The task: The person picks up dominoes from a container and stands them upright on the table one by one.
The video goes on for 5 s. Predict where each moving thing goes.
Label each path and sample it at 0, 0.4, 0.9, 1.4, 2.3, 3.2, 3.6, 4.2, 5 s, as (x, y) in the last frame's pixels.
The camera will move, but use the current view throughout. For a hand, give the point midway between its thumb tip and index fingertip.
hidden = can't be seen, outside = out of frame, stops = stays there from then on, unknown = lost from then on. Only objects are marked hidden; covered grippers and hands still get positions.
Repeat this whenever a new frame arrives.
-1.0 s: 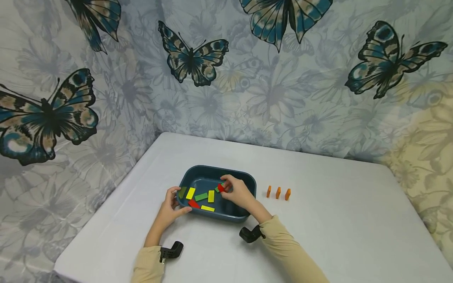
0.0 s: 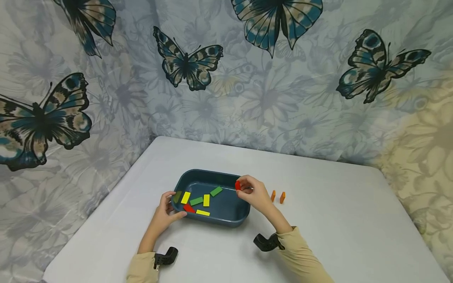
red domino: (238, 186) (258, 187) (286, 186) (295, 194) (293, 197) stops
right hand: (243, 188) (264, 187) (293, 186) (302, 193) (301, 197) (301, 199) (302, 188) (249, 172) (192, 195)

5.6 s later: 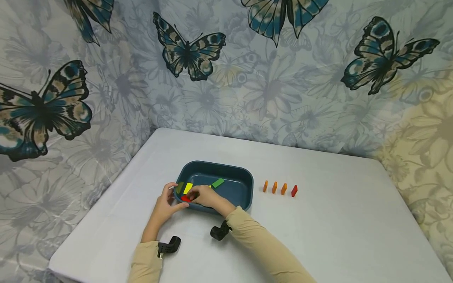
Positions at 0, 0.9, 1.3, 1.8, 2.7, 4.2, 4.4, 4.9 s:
red domino: (186, 199) (187, 201) (187, 201) (203, 189) (272, 171) (307, 192) stops
right hand: (194, 200) (191, 202) (193, 199) (207, 185) (279, 166) (314, 190) stops

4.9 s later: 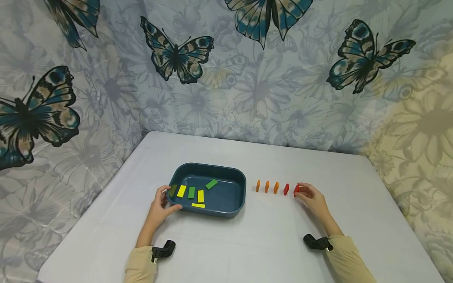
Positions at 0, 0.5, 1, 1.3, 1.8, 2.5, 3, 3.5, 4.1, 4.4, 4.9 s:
right hand: (303, 189) (303, 193) (305, 193) (306, 193) (308, 193) (310, 193) (308, 193) (308, 193) (308, 192) (317, 187) (286, 161)

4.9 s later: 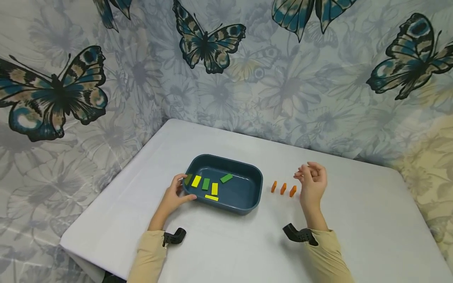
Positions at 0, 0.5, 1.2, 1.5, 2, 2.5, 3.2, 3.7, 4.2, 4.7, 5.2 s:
yellow domino: (212, 197) (212, 197) (212, 197) (211, 197) (210, 198) (214, 187) (251, 184) (268, 190) (274, 198) (276, 204) (274, 204)
right hand: (312, 165) (268, 155) (217, 185) (213, 196) (216, 199) (221, 190) (256, 183) (273, 189) (280, 198) (282, 204) (281, 205)

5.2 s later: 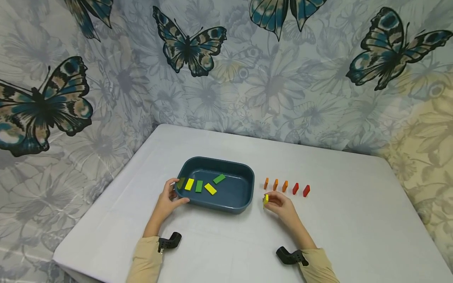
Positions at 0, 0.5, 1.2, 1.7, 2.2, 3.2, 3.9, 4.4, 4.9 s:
right hand: (272, 201) (271, 202) (270, 202) (275, 186) (228, 169) (213, 193) (215, 191) (214, 190) (211, 185)

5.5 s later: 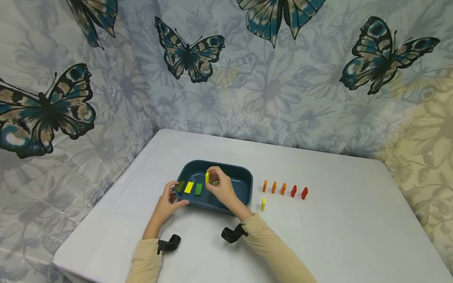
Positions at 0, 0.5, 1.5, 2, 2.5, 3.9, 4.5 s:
yellow domino: (207, 178) (219, 179) (227, 184) (230, 185) (256, 186) (274, 204) (274, 205)
right hand: (212, 178) (223, 179) (232, 184) (235, 185) (261, 186) (279, 204) (269, 182)

